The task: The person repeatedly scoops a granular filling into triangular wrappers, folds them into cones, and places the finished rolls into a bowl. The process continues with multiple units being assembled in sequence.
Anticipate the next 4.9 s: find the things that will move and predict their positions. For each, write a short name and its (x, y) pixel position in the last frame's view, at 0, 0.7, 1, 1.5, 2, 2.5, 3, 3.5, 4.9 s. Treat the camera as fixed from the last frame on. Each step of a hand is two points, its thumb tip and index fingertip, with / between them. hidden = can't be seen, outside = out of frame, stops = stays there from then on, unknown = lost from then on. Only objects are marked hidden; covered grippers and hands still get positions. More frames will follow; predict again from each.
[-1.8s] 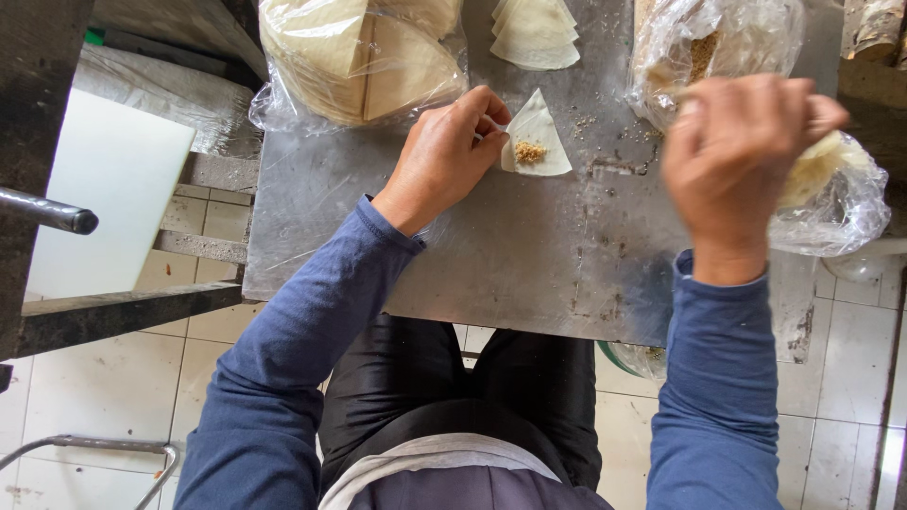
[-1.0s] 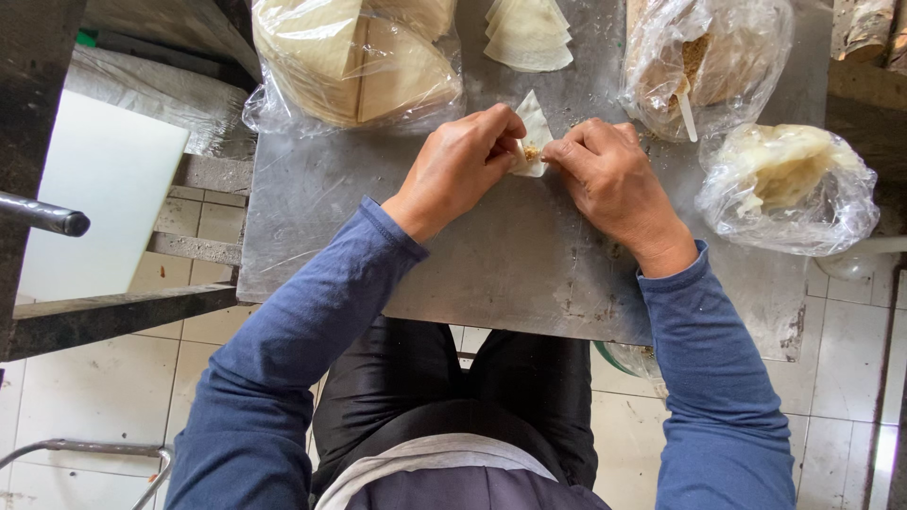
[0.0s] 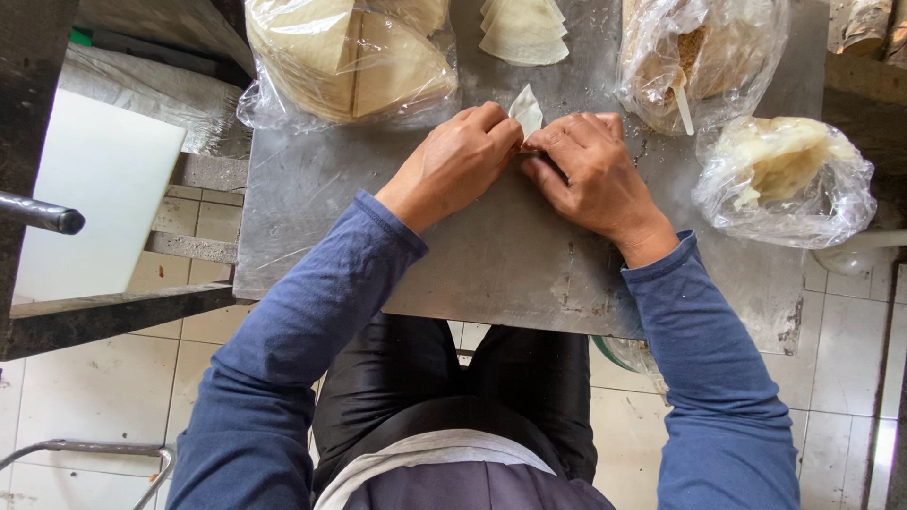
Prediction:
left hand: (512, 150)/(511, 136) (510, 129)/(513, 108) (512, 147)/(510, 133) (513, 127)/(505, 117) (516, 122)/(505, 112) (510, 139)/(498, 131) (489, 98)/(502, 73) (494, 110)/(505, 86) (512, 137)/(517, 121)
right hand: (526, 168)/(532, 145) (537, 140)/(531, 124) (528, 141)/(529, 131) (520, 128)/(527, 122) (525, 124)/(534, 113) (521, 168)/(523, 134) (519, 152)/(531, 92) (545, 134)/(551, 120) (717, 77)/(793, 19)

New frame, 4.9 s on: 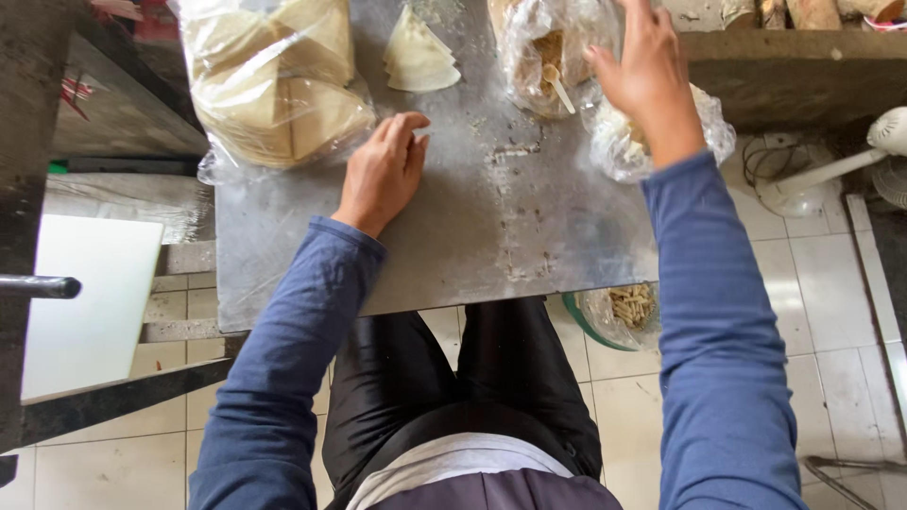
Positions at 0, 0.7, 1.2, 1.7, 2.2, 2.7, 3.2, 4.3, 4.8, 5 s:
left hand: (424, 135)/(424, 121) (428, 129)/(425, 109) (429, 129)/(426, 108) (430, 128)/(425, 105) (430, 128)/(425, 102) (432, 130)/(425, 104) (431, 129)/(425, 106) (431, 134)/(426, 113) (393, 109)/(390, 98) (392, 111)/(391, 98)
right hand: (585, 48)/outside outside (527, 16)/outside outside outside (577, 46)/outside (561, 46)/(565, 39) (624, 3)/outside (477, 75)/(476, 61) (433, 88)/(433, 75)

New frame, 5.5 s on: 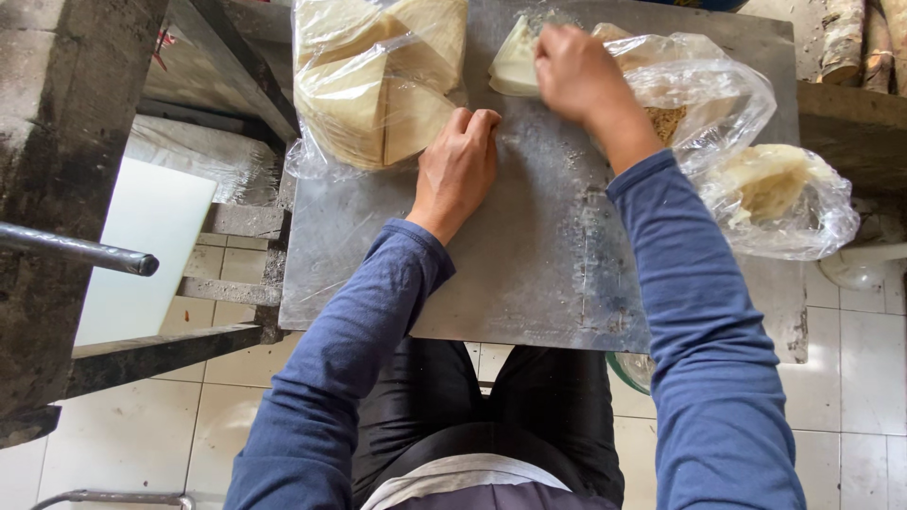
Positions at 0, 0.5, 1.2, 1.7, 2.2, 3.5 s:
triangular pastry wrapper: (524, 50) (530, 97) (539, 178) (535, 179) (532, 187) (527, 186)
small white plastic spoon: (665, 159) (665, 159) (665, 159) (650, 158) (677, 140) (672, 139)
left hand: (491, 131)/(494, 121) (490, 126)/(490, 114) (511, 179)/(488, 167) (507, 187)/(490, 181) (502, 194)/(490, 175) (496, 190)/(486, 176)

